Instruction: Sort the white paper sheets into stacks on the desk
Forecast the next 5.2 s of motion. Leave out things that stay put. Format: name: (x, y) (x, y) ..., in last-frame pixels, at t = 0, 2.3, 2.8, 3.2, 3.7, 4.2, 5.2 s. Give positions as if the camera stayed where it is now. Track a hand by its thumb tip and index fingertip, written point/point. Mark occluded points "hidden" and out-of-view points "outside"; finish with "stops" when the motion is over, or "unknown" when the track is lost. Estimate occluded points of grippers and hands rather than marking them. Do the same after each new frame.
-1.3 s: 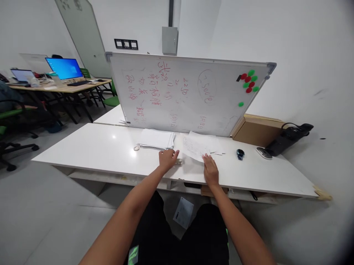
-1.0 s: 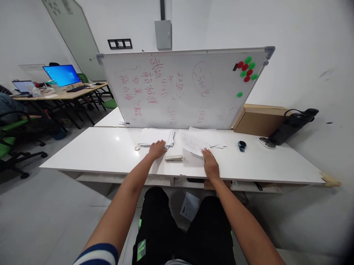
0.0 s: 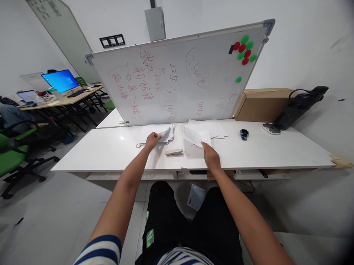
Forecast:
white printed paper sheets: (196, 137) (209, 155) (206, 156) (206, 156) (206, 156) (206, 156) (209, 155)
right hand: (206, 150)/(201, 142) (212, 167)/(209, 162) (220, 183)/(234, 176) (229, 176)/(222, 177) (219, 166)/(215, 173) (233, 199)/(232, 199) (221, 163)/(218, 169)

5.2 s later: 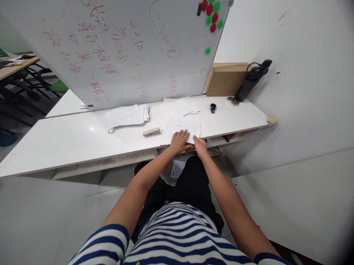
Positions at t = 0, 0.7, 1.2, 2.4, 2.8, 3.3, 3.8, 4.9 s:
white printed paper sheets: (185, 130) (192, 147) (179, 145) (161, 124) (161, 131) (170, 145) (184, 164) (169, 135)
left hand: (191, 146)/(190, 134) (173, 147)/(170, 142) (164, 149)/(163, 145) (151, 133)/(150, 131) (151, 135)/(150, 130) (160, 147)/(159, 145) (171, 164)/(174, 159) (156, 133)/(156, 131)
right hand: (194, 135)/(192, 141) (203, 151)/(205, 148) (195, 148)/(196, 143) (175, 126)/(181, 115) (171, 132)/(174, 123) (181, 143)/(180, 139) (194, 167)/(190, 161) (178, 139)/(178, 138)

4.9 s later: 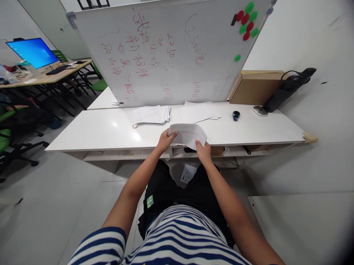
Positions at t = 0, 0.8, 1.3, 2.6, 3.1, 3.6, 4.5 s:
white printed paper sheets: (188, 135) (192, 147) stops
left hand: (176, 131)/(176, 129) (174, 129)/(174, 134) (181, 122)/(180, 125) (181, 125)/(179, 127) stops
right hand: (197, 140)/(196, 139) (201, 152)/(201, 150) stops

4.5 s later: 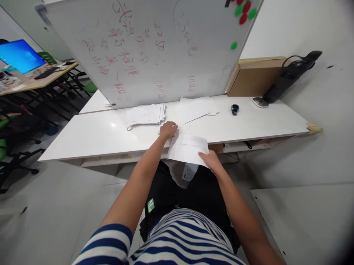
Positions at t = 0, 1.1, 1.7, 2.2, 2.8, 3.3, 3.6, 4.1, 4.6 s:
white printed paper sheets: (188, 149) (217, 162) (213, 145) (201, 124) (192, 109) stops
left hand: (176, 125)/(176, 125) (175, 126)/(175, 127) (176, 125)/(175, 126) (177, 126)/(176, 126) (178, 127)/(177, 126) (177, 126)/(176, 125) (176, 122)/(175, 123) (152, 124)/(149, 115) (144, 121)/(146, 120)
right hand: (199, 153)/(199, 153) (230, 164)/(232, 153) (222, 150)/(225, 147) unknown

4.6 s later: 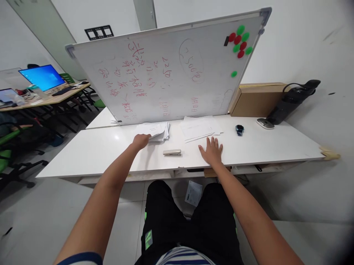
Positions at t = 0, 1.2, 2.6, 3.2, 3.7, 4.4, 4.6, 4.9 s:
left hand: (148, 139)/(150, 138) (156, 143)/(155, 136) (157, 143)/(154, 137) (156, 141)/(153, 138) (151, 138)/(152, 132) (153, 136)/(151, 134) (149, 138)/(149, 131) (142, 135)/(141, 132)

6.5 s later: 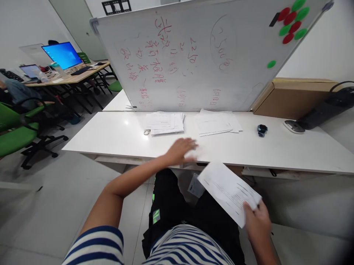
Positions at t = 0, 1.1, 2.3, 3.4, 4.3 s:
white printed paper sheets: (229, 191) hidden (214, 181) (177, 143) (223, 183)
left hand: (194, 157)/(197, 148) (178, 128)/(175, 131) (200, 174)/(196, 169) (168, 148)/(166, 144) (194, 135)/(194, 135)

